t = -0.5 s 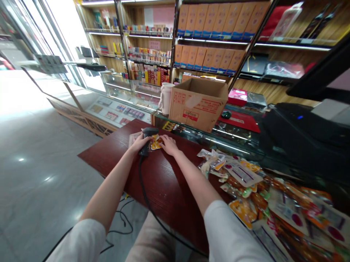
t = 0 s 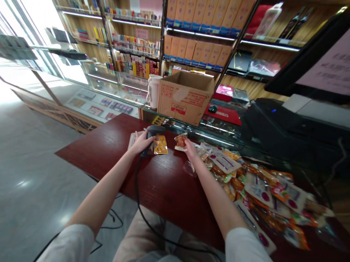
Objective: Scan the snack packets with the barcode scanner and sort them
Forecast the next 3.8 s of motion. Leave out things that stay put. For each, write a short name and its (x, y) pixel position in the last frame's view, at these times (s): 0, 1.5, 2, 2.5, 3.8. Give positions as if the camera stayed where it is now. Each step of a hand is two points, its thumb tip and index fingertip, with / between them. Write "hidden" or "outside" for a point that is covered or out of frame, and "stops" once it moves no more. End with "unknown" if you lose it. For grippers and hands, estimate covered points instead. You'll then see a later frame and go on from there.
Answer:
black handheld barcode scanner: (152, 135) (166, 141) (154, 135) (143, 131) hidden
small brown snack packet: (180, 140) (187, 139) (202, 148) hidden hidden
yellow snack packet: (160, 145) (160, 145) (160, 145) (160, 145) (185, 139)
left hand: (156, 137)/(154, 136) (170, 140)/(167, 141) unknown
right hand: (183, 139)/(181, 137) (186, 142)/(185, 136) (199, 147)/(204, 147) (188, 150)/(190, 148) (184, 145)/(189, 143)

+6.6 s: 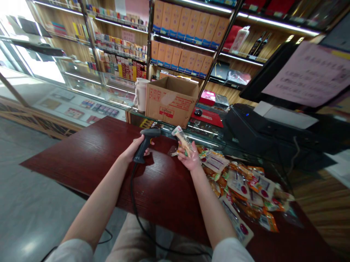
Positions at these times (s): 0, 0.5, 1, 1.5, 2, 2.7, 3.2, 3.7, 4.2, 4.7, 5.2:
black handheld barcode scanner: (146, 140) (148, 141) (149, 142) (149, 143) (152, 144) (134, 138) (138, 137) (140, 140) (152, 147) (150, 145) (152, 147)
clear packet with pale snack: (183, 141) (181, 147) (178, 147) (173, 144) (172, 145) (184, 145) (192, 154) stops
white packet with red dot: (136, 144) (136, 144) (136, 144) (136, 144) (136, 144) (136, 144) (150, 149) (164, 143) (171, 143) (178, 144) (205, 154)
right hand: (192, 140)/(179, 143) (187, 146)/(175, 145) (175, 148)/(179, 141) (169, 154)/(175, 146) (170, 155)/(173, 145) (185, 149)/(186, 146) (158, 146)/(163, 144) (166, 140)/(170, 138) (172, 139)/(174, 137) (178, 139)/(178, 137) (197, 156)/(196, 149)

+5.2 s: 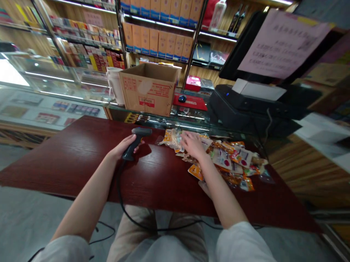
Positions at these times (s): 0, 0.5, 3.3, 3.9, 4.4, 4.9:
black handheld barcode scanner: (136, 140) (150, 142) (203, 157) (207, 159) stops
white packet with red dot: (189, 138) (192, 139) (150, 142) (145, 145) stops
left hand: (138, 136)/(141, 139) (153, 138)/(154, 141) (145, 139)/(142, 138) (170, 138)/(164, 136) (174, 144)/(165, 136) (163, 140)/(158, 138)
right hand: (183, 141)/(181, 135) (189, 153)/(188, 144) (201, 157)/(195, 154) (206, 155)/(200, 152) stops

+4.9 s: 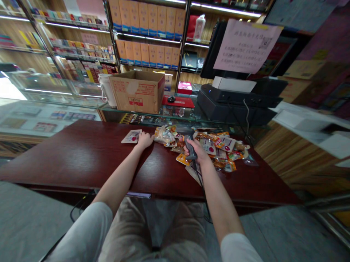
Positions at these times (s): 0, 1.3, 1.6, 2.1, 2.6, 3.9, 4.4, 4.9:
clear packet with pale snack: (166, 135) (163, 128) (162, 126) (156, 125) (136, 129) (125, 135) stops
clear packet with pale snack: hidden hidden hidden (163, 131) (163, 131) (166, 131) (161, 130) (140, 127)
left hand: (153, 135)/(149, 135) (161, 133)/(156, 130) (160, 129)/(153, 128) (151, 129)/(147, 128) (131, 132)/(124, 129) (159, 140)/(161, 134) (155, 135)/(155, 131) (139, 132)/(139, 124)

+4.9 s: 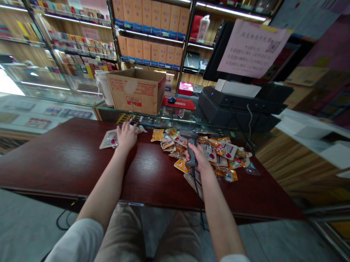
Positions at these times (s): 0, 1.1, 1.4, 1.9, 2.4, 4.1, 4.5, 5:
black handheld barcode scanner: (191, 148) (190, 151) (189, 153) (187, 154) (187, 153) (190, 153) (188, 153) (186, 151)
yellow snack packet: (157, 135) (153, 136) (151, 138) (153, 140) (154, 141) (125, 141) stops
clear packet with pale snack: (137, 130) (121, 135) stops
orange and silver snack packet: (171, 134) (171, 134) (171, 134) (171, 134) (171, 134) (161, 136) (160, 137) (159, 138)
left hand: (136, 134)/(136, 125) (157, 144)/(150, 136) (152, 144)/(149, 135) (155, 146)/(152, 140) (155, 146)/(152, 140) (164, 144)/(158, 137) (160, 145)/(157, 135) (161, 140)/(159, 137)
right hand: (187, 143)/(188, 144) (187, 146)/(183, 145) (185, 147)/(182, 146) (185, 147)/(182, 146) (183, 148)/(183, 147) (187, 145)/(185, 145) (185, 146)/(183, 145) (183, 147)/(180, 147)

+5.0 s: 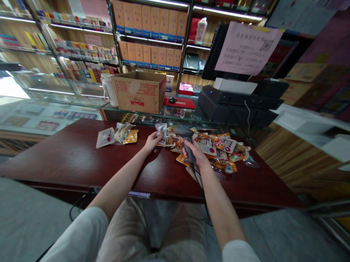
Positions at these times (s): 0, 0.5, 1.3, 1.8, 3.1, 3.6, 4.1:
black handheld barcode scanner: (188, 145) (189, 144) (183, 145) (187, 144) (195, 144) (188, 143) (187, 143)
small brown snack packet: hidden hidden hidden hidden (166, 138) (162, 136) (157, 133)
orange and silver snack packet: (161, 134) (152, 132) (150, 133) hidden (135, 137) stops
left hand: (163, 137)/(162, 134) (147, 126)/(161, 132) (153, 135)/(155, 128) unknown
right hand: (184, 141)/(181, 141) (186, 140)/(183, 141) (180, 146)/(178, 145) (184, 143)/(182, 142) (193, 137)/(189, 139) (185, 141)/(184, 141) (184, 141)/(183, 141)

